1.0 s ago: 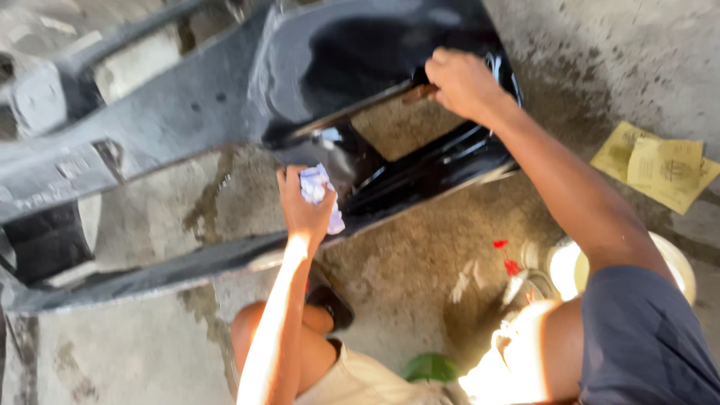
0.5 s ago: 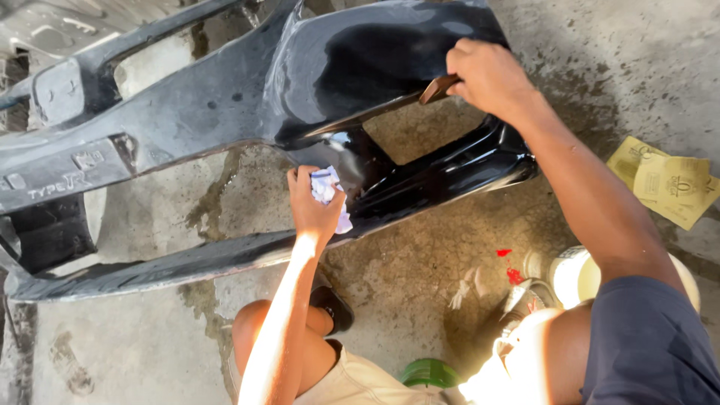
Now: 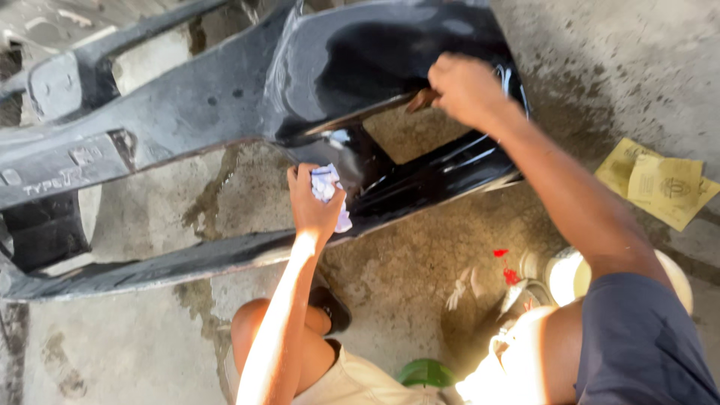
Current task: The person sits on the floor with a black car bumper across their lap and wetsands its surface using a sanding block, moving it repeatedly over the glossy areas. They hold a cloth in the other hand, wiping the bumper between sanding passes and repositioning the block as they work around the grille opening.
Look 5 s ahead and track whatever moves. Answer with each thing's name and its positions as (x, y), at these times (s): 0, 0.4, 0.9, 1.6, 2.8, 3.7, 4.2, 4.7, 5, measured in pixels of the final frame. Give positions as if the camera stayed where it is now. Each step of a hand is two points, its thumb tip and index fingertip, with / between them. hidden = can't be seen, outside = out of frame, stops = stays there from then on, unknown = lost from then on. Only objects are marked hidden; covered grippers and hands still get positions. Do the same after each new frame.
brown sanding block: (423, 100) (421, 101) (421, 95) (407, 100) (384, 117) (388, 112) (401, 110) (421, 93) (430, 91)
crumpled white and blue cloth: (328, 189) (329, 188) (332, 187) (336, 185) stops
left hand: (336, 187)/(321, 172) (337, 185)/(324, 171) (341, 186)/(326, 170) (344, 187)/(327, 170) (351, 183)/(334, 166) (354, 182)/(337, 165) (351, 183)/(335, 165) stops
right hand: (437, 100)/(445, 81) (438, 101)/(444, 82) (430, 105)/(437, 85) (418, 111)/(424, 89) (413, 105)/(400, 96) (407, 102)/(399, 95) (420, 106)/(416, 87) (430, 103)/(433, 82) (437, 100)/(442, 79)

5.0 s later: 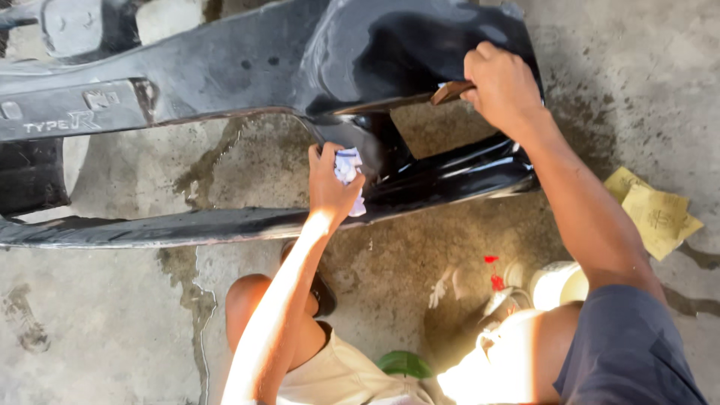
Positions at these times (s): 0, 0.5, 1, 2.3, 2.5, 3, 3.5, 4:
brown sanding block: (451, 91) (449, 99) (466, 90) (496, 76) (502, 71) (497, 84) (492, 95) (547, 70)
crumpled white and blue cloth: (349, 171) (342, 172) (337, 175) (327, 173) (328, 174) (329, 176) (328, 174) (342, 172)
black car bumper: (295, 91) (290, 92) (285, 95) (275, 95) (276, 96) (277, 96) (276, 94) (290, 93)
left hand: (356, 173)/(343, 153) (350, 173)/(338, 155) (345, 175)/(332, 157) (335, 170)/(325, 155) (336, 172)/(325, 156) (337, 172)/(326, 157) (335, 171)/(324, 156) (350, 171)/(337, 153)
right hand: (456, 102)/(465, 82) (468, 100)/(479, 81) (475, 98)/(484, 82) (511, 76)/(522, 65) (511, 81)/(530, 63) (497, 93)/(510, 77) (498, 101)/(506, 78) (536, 78)/(551, 38)

